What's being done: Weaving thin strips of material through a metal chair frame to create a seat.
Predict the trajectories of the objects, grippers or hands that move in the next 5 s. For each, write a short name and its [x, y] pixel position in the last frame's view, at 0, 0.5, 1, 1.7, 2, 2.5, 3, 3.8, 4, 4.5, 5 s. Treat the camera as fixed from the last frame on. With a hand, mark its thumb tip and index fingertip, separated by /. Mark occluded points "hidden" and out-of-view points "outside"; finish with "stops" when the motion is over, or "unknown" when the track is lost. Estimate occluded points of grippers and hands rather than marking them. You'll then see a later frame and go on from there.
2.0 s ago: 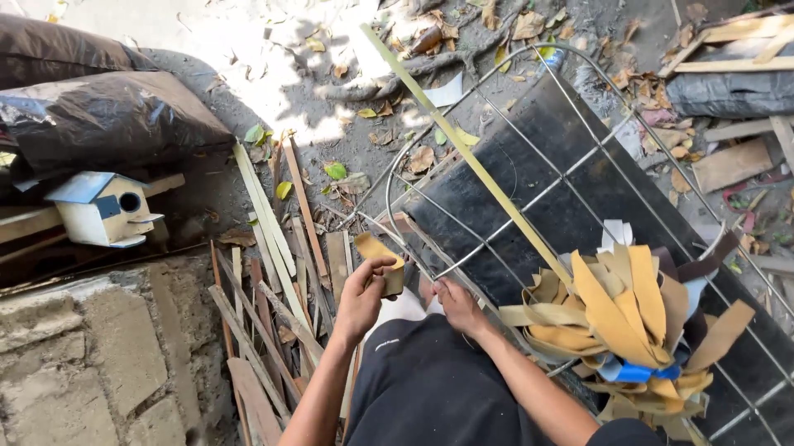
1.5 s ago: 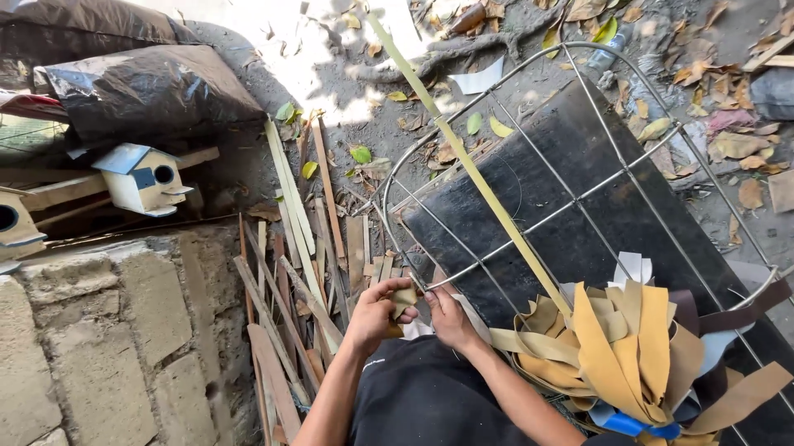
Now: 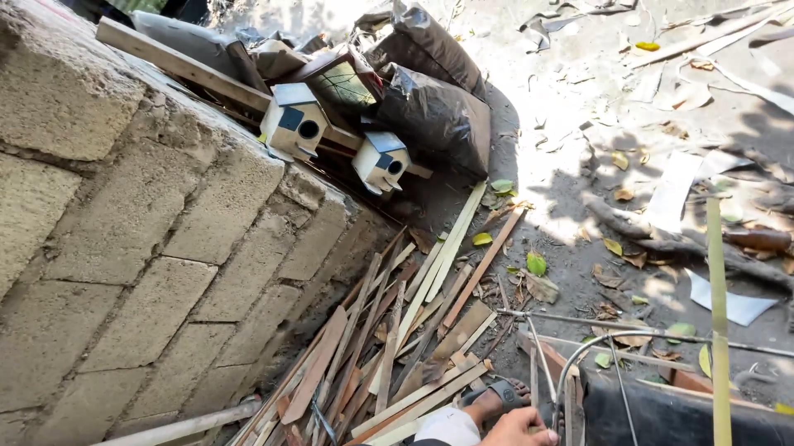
tan leather strip: hidden hidden hidden [586, 433] [589, 431] [566, 429] [571, 420] [575, 421] [575, 418] [583, 418] [557, 411]
metal wire chair frame: hidden hidden [709, 377] outside outside outside outside outside outside outside outside

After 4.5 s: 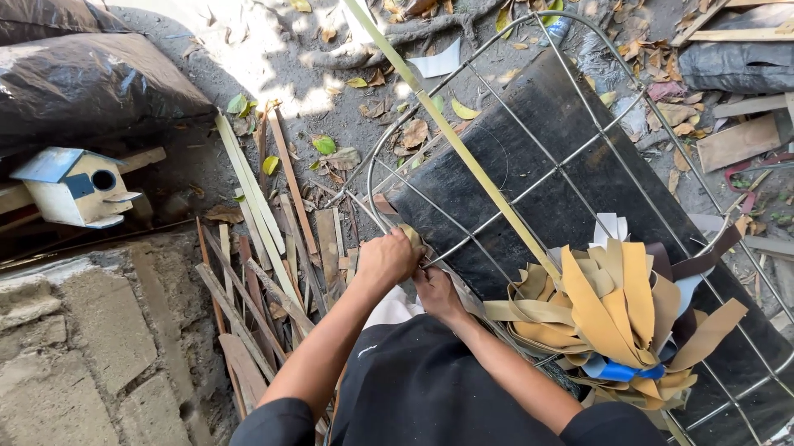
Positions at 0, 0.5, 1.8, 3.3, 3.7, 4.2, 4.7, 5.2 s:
tan leather strip: [411, 238] [386, 257] [394, 279] [409, 290] [397, 287] [411, 265] [413, 254] [424, 253]
metal wire chair frame: [602, 223] [604, 228] [602, 227] [594, 221] [589, 218] [598, 222] [600, 232] [605, 242]
left hand: [424, 248]/[404, 247] [377, 287]/[383, 269] [436, 239]/[425, 255] [408, 257]/[409, 274] [385, 285]/[383, 310] [412, 258]/[405, 271] [398, 261]/[395, 256] [420, 256]/[417, 261]
right hand: [416, 268]/[416, 287] [414, 267]/[407, 254] [413, 269]/[411, 267] [418, 271]/[405, 253] [414, 270]/[402, 257] [412, 272]/[409, 275] stops

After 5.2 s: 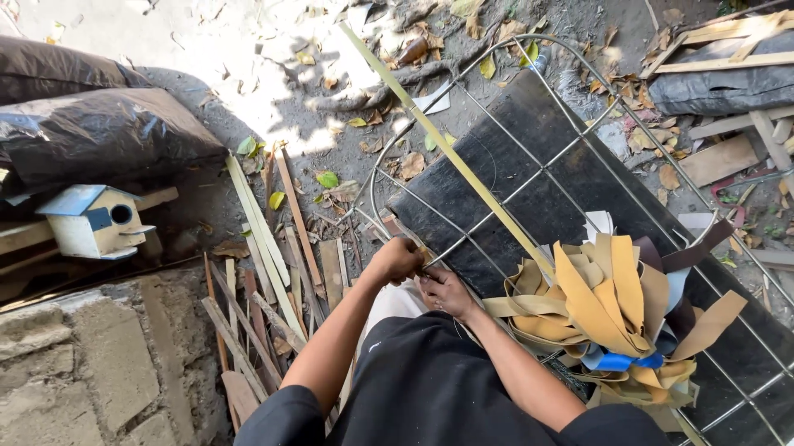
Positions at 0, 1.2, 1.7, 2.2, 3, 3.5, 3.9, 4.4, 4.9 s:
tan leather strip: [423, 256] [408, 288] [406, 279] [395, 325] [403, 283] [432, 291] [434, 298] [437, 308] [441, 291]
metal wire chair frame: [589, 229] [591, 241] [588, 235] [570, 235] [570, 236] [572, 244] [576, 239] [575, 236] [594, 229]
left hand: [419, 260]/[417, 265] [410, 266]/[397, 270] [414, 286]/[419, 305] [386, 323]/[393, 348] [399, 288]/[402, 272] [409, 291]/[405, 287] [435, 291]/[433, 293] [435, 294]/[426, 321] [439, 295]/[425, 323]
right hand: [420, 279]/[414, 274] [414, 275]/[406, 276] [417, 281]/[415, 297] [407, 296]/[405, 310] [409, 283]/[411, 310] [418, 298]/[417, 313] [418, 314]/[420, 323] [418, 310]/[419, 329] [434, 291]/[433, 297]

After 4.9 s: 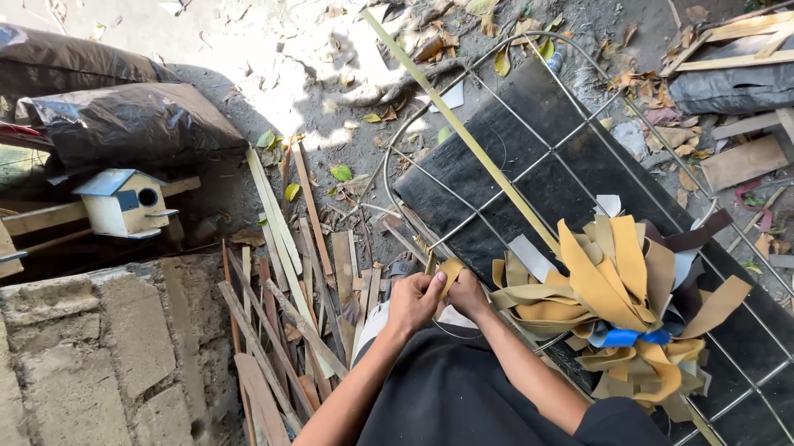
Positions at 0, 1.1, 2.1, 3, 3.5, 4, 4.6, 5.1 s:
tan leather strip: [447, 273] [435, 251] [426, 260] [443, 257] [445, 262] [433, 264] [435, 262] [421, 305]
metal wire chair frame: [602, 217] [601, 210] [621, 263] [626, 267] [618, 283] [616, 281] [598, 266] [594, 262]
left hand: [442, 273]/[428, 300] [440, 255]/[441, 258] [413, 255]/[413, 245] [449, 251]/[438, 256] [447, 254]/[437, 254] [436, 259]/[442, 252] [421, 264]/[432, 253] [433, 262]/[433, 273]
right hand: [440, 274]/[440, 281] [446, 245]/[438, 272] [443, 249]/[436, 274] [448, 266]/[445, 279] [445, 261]/[433, 253] [444, 261]/[437, 244] [436, 282]/[446, 280] [436, 296]/[442, 291]

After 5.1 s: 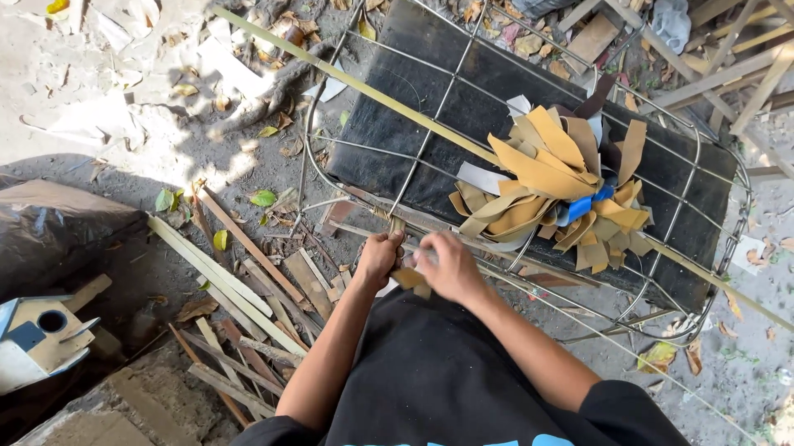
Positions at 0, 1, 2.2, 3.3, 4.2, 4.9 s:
tan leather strip: [408, 275] [394, 244] [407, 215] [397, 239] [409, 216] [415, 233]
metal wire chair frame: [533, 161] [526, 167] [540, 163] [520, 126] [543, 152] [541, 153]
left hand: [400, 231]/[404, 242] [391, 256]/[402, 279] [417, 216]/[409, 215] [396, 259]/[409, 284] [411, 225]/[405, 218] [429, 232]/[439, 262]
right hand: [420, 256]/[423, 249] [406, 226]/[404, 236] [418, 229]/[410, 237] [409, 224]/[410, 239] [412, 222]/[421, 238] [420, 227]/[408, 227]

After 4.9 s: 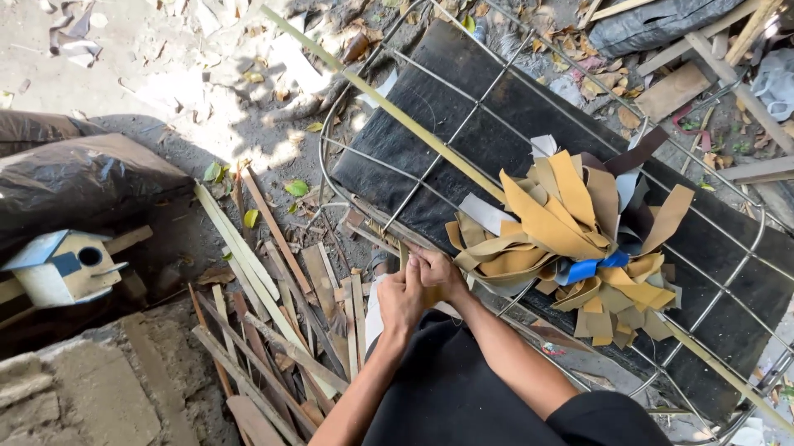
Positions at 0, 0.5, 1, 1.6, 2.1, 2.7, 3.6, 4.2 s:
tan leather strip: [404, 258] [399, 262] [409, 244] [413, 242] [409, 255] [402, 269] [416, 248] [416, 262]
metal wire chair frame: [558, 204] [549, 197] [549, 190] [547, 178] [541, 180] [535, 177] [545, 181] [544, 176]
left hand: [416, 261]/[421, 294] [396, 277]/[404, 304] [422, 251]/[415, 255] [409, 248]/[399, 236] [418, 256]/[421, 288] [395, 293]/[400, 324] [407, 256]/[403, 247] [434, 268]/[432, 294]
right hand: [412, 253]/[403, 250] [412, 250]/[411, 266] [416, 252]/[414, 261] [414, 253]/[413, 266] [421, 261]/[409, 247] [420, 256]/[416, 271] [420, 260]/[412, 257] [422, 265]/[416, 247]

